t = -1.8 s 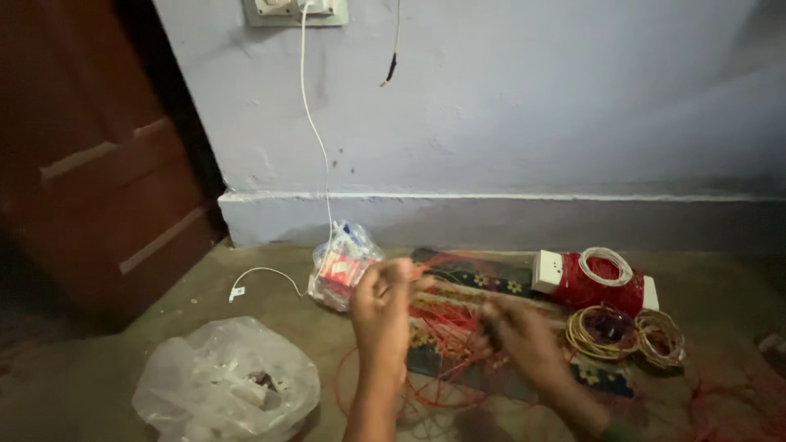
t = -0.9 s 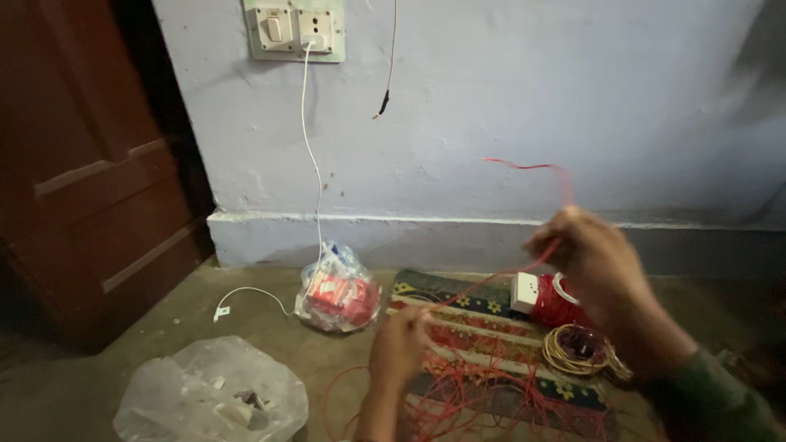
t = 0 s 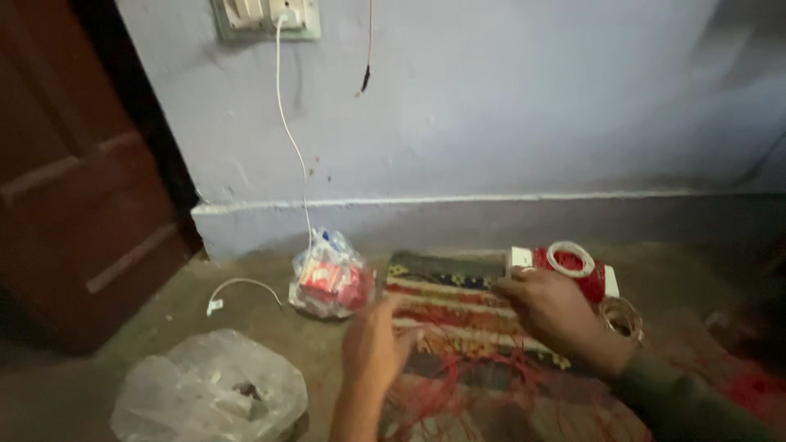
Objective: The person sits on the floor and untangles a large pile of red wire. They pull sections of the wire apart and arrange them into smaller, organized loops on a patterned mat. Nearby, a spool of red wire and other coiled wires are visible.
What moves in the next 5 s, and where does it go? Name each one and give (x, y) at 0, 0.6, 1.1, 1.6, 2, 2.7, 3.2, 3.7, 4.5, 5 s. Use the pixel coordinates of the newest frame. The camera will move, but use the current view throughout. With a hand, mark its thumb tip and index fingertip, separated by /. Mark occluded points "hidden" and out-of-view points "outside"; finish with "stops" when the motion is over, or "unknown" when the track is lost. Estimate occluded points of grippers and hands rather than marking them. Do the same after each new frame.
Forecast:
tangled red wire: (448, 381) (458, 377) (461, 361) (436, 357) (441, 359) (410, 330) (442, 346) (429, 330) (470, 333) (462, 325)
left hand: (432, 348)/(419, 308) (431, 308)/(424, 320) (431, 317)/(433, 290) (305, 277)/(277, 252) (480, 330)/(484, 327) (279, 217)/(296, 234) (433, 303)/(424, 323) (407, 265)/(406, 293) (484, 326)/(471, 264) (434, 290)/(428, 265)
right hand: (509, 295)/(493, 285) (540, 307)/(547, 326) (513, 363)/(499, 376) (479, 416)/(467, 416) (504, 378)/(487, 372) (490, 313)/(490, 319) (492, 237)/(478, 237) (471, 367)/(462, 360) (504, 308)/(495, 286) (624, 417)/(583, 367)

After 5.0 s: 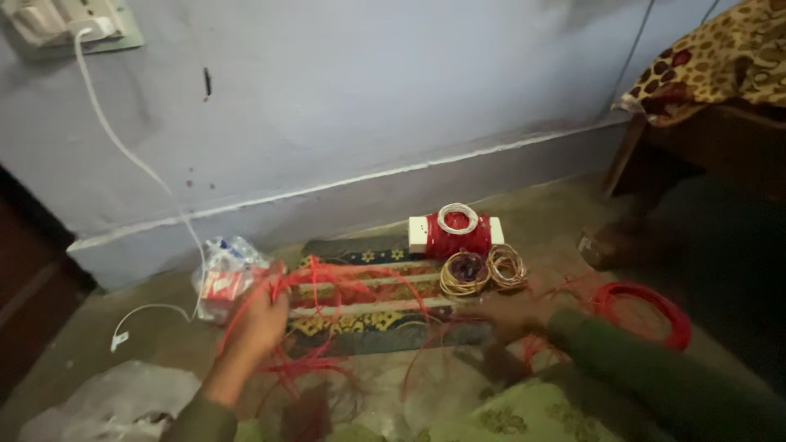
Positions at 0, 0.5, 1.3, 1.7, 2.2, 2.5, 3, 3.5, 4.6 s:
tangled red wire: (325, 313) (391, 323) (381, 311) (329, 316) (272, 349) (281, 347) (286, 358) (307, 347) (292, 363)
large red wire coil: (641, 317) (641, 317) (728, 304) (692, 333) hidden hidden hidden hidden hidden
left hand: (287, 289)/(281, 265) (379, 302)/(372, 297) (363, 294)/(355, 294) (288, 302)/(282, 305) (208, 325)/(198, 331) (254, 323)/(236, 333) (239, 309)/(233, 349) (308, 317)/(291, 315) (376, 361)/(378, 346)
right hand: (482, 356)/(449, 320) (507, 362)/(491, 354) (614, 348)/(605, 326) (467, 346)/(453, 324) (517, 325)/(519, 321) (478, 327)/(484, 326) (445, 302)/(453, 313) (426, 317)/(428, 322) (479, 260)/(473, 261)

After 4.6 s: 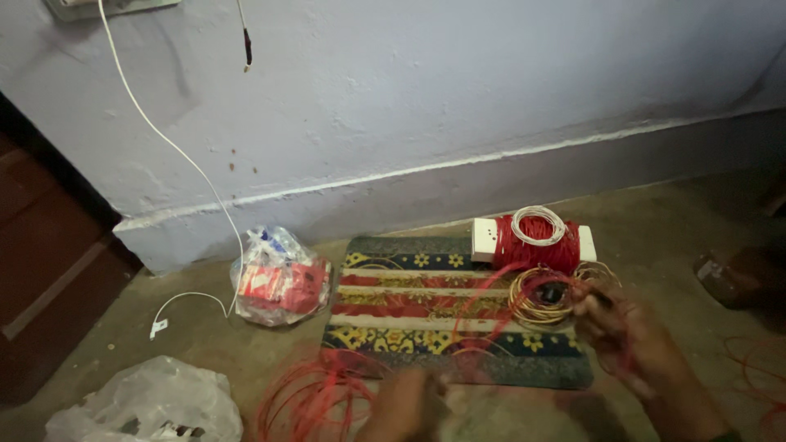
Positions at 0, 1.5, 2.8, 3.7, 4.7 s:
tangled red wire: (338, 393) (338, 390) (336, 407) (333, 387) (358, 380)
left hand: (436, 401)/(439, 380) (511, 417)/(515, 390) (447, 344)/(454, 335) (422, 373)/(416, 364) (448, 398)/(438, 396)
right hand: (588, 298)/(578, 297) (574, 319)/(559, 315) (527, 372)/(521, 382) (526, 349)/(504, 353) (532, 319)/(517, 347)

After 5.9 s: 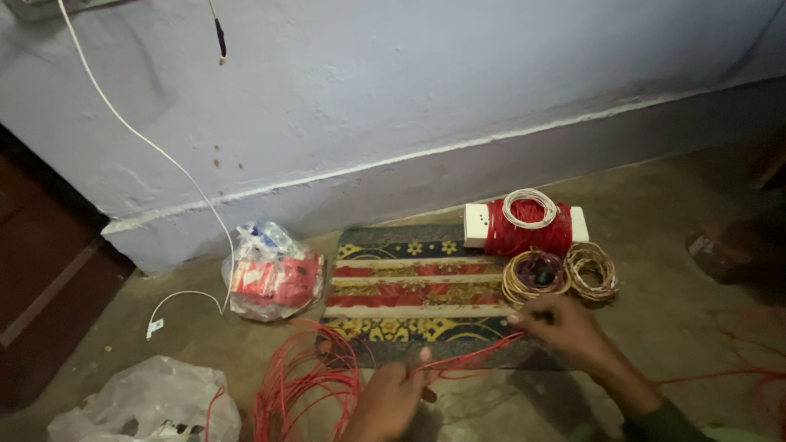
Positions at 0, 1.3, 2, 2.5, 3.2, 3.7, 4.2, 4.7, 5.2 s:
tangled red wire: (332, 381) (350, 365) (367, 364) (327, 384) (335, 379) (356, 377) (329, 388) (333, 386) (328, 390)
left hand: (431, 360)/(434, 375) (343, 345)/(351, 343) (353, 348)/(354, 347) (468, 383)/(451, 343) (277, 332)/(290, 329) (343, 324)/(318, 319) (466, 374)/(448, 369) (463, 382)/(471, 383) (474, 427)/(472, 372)
right hand: (513, 319)/(520, 328) (514, 328)/(514, 330) (504, 334)/(500, 339) (484, 346)/(468, 336) (553, 297)/(540, 296) (515, 335)/(506, 339) (505, 333)/(496, 338) (523, 314)/(517, 316) (515, 333)/(516, 333)

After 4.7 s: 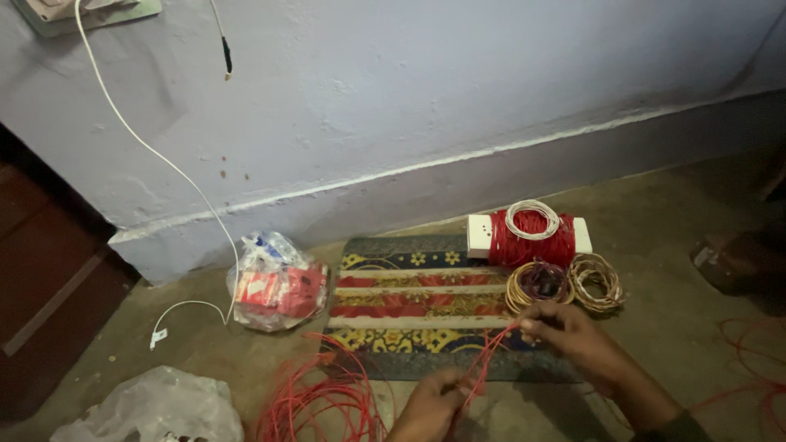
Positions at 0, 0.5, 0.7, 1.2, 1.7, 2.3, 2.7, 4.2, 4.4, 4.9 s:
tangled red wire: (338, 393) (333, 397) (336, 386) (339, 385) (338, 378) (314, 387) (323, 392) (316, 402) stops
left hand: (468, 390)/(476, 392) (479, 436)/(477, 381) (381, 332)/(422, 331) (327, 306)/(307, 297) (399, 414)/(404, 378) (405, 366)/(384, 342) (410, 362)/(410, 357) (450, 363)/(446, 363) (409, 357)/(409, 352) (451, 366)/(446, 364)
right hand: (528, 323)/(522, 325) (520, 342)/(521, 342) (521, 338)/(522, 346) (548, 334)/(545, 327) (548, 325)/(544, 334) (523, 321)/(516, 328) (570, 297)/(560, 299) (604, 299)/(611, 300) (616, 327)/(624, 324) (470, 370)/(461, 366)

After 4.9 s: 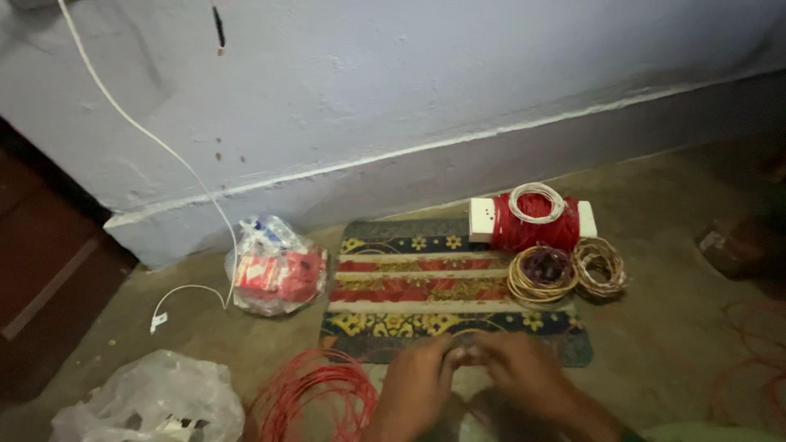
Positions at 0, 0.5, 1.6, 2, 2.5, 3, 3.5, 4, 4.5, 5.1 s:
tangled red wire: (319, 393) (311, 390) (321, 395) (304, 391) (312, 391) (310, 399) (318, 405) (298, 409) (324, 421) (301, 419)
left hand: (457, 354)/(453, 351) (407, 340)/(399, 337) (431, 326)/(430, 344) (378, 317)/(371, 318) (429, 372)/(429, 367) (454, 359)/(459, 356) (293, 329)/(288, 341) (432, 369)/(423, 364) (342, 330)/(340, 331) (379, 331)/(375, 332)
right hand: (477, 357)/(468, 354) (635, 277)/(632, 290) (465, 363)/(463, 333) (488, 326)/(485, 343) (601, 322)/(601, 314) (477, 358)/(461, 354) (611, 289)/(620, 296) (446, 372)/(440, 356) (559, 296)/(562, 298) (522, 286)/(514, 299)

